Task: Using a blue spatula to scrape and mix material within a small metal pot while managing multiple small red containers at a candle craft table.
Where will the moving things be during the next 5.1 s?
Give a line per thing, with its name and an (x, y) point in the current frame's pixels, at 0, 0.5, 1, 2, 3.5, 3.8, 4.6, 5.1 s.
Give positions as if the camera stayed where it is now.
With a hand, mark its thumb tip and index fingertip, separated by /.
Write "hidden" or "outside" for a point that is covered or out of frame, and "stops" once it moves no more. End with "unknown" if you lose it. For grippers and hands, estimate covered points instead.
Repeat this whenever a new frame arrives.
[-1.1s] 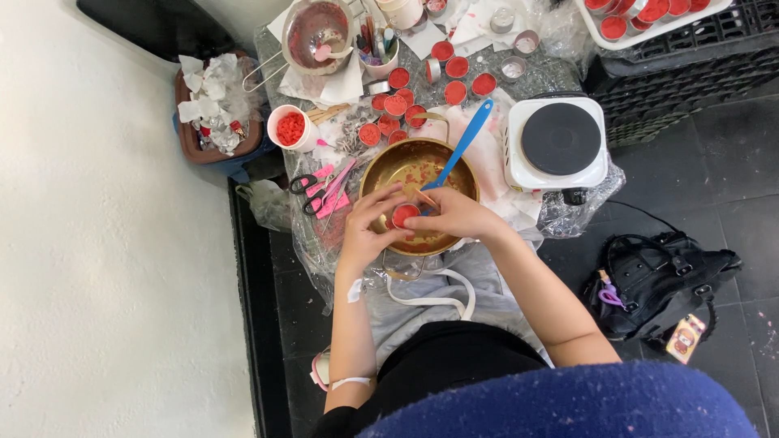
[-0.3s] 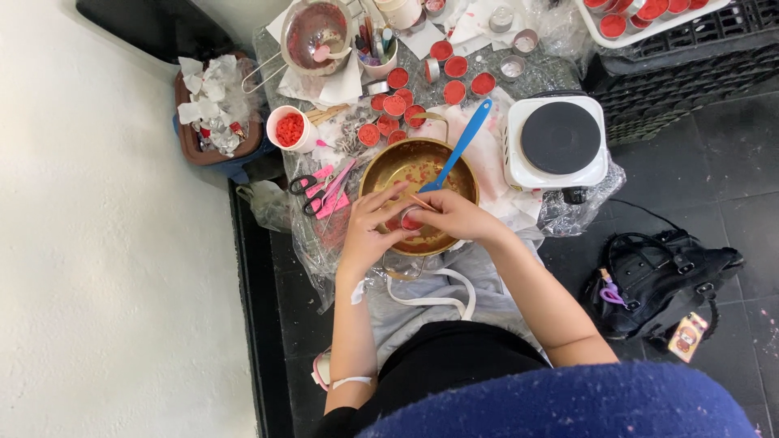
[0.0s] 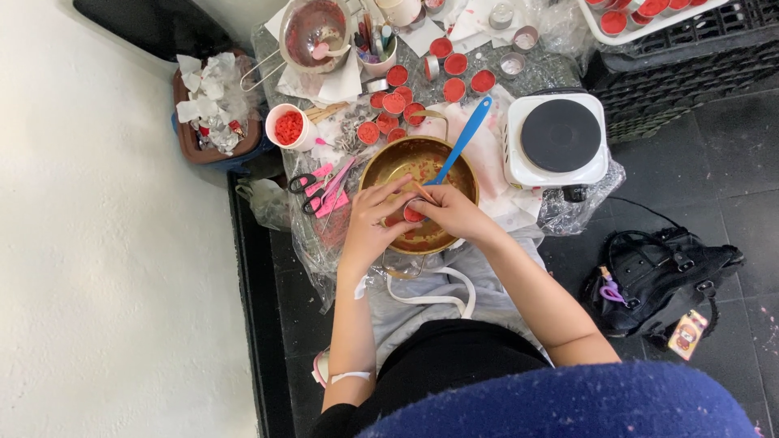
red tealight candle in metal cup: (413, 213) (413, 212) (408, 206) (404, 207) (412, 202) (441, 149) (416, 90) (416, 90)
wooden craft stick: (425, 192) (427, 193) (435, 184) (437, 189) (441, 182) hidden hidden hidden
left hand: (419, 231)/(416, 195) (425, 230)/(419, 194) (419, 217)/(412, 179) (416, 226)/(398, 188) (420, 214)/(398, 192) (406, 211)/(401, 207) (390, 202)/(386, 196) (407, 218)/(401, 210)
right hand: (412, 206)/(407, 211) (411, 212)/(404, 207) (416, 197)/(412, 196) (420, 200)/(415, 194) (417, 199)/(418, 191) (448, 140)/(455, 127) (413, 148)/(401, 145) (413, 193)/(391, 181)

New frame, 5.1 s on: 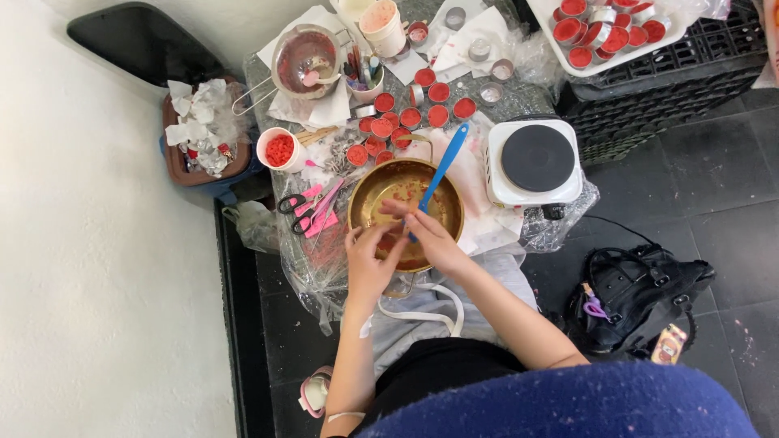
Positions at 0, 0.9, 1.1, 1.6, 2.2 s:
wooden craft stick: hidden (369, 208) (358, 211) (330, 199) hidden
blue spatula: (436, 180) (436, 180) (436, 180) (433, 182) (469, 200)
left hand: (402, 239)/(397, 232) (373, 228)/(378, 231) (359, 236)/(368, 244) (341, 216)/(334, 209) (348, 217)/(344, 206)
right hand: (408, 216)/(386, 203) (404, 226)/(394, 211) (412, 216)/(399, 204) (434, 164)/(477, 121) (490, 188)/(503, 188)

